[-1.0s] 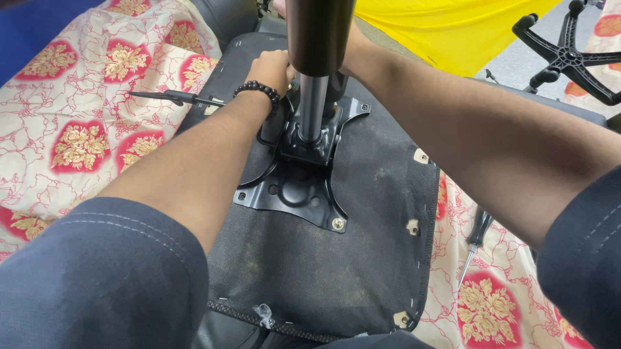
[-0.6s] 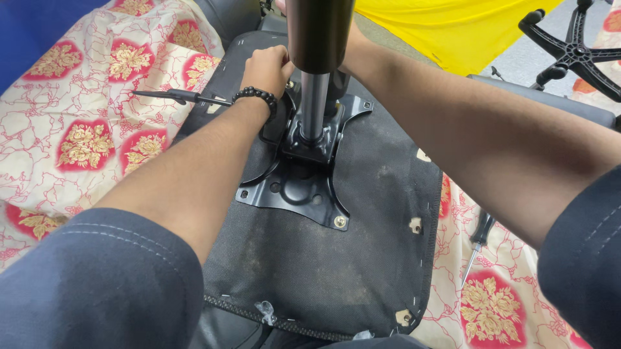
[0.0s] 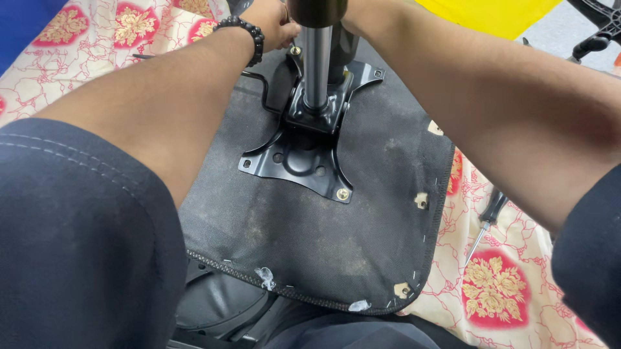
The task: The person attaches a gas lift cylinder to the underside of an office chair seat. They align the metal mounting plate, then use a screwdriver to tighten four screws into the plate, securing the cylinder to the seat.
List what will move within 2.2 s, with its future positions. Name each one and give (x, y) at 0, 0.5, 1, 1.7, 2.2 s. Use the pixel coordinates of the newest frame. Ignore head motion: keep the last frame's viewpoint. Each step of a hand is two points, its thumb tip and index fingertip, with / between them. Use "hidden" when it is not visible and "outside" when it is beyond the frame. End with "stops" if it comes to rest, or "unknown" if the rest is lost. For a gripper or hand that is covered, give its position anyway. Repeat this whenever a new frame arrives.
black-handled screwdriver: hidden hidden hidden (307, 16) outside
left hand: (300, 26)/(292, 37) (303, 26)/(295, 26) (301, 26)/(295, 31) (284, 45)/(284, 27) (265, 123)/(247, 101)

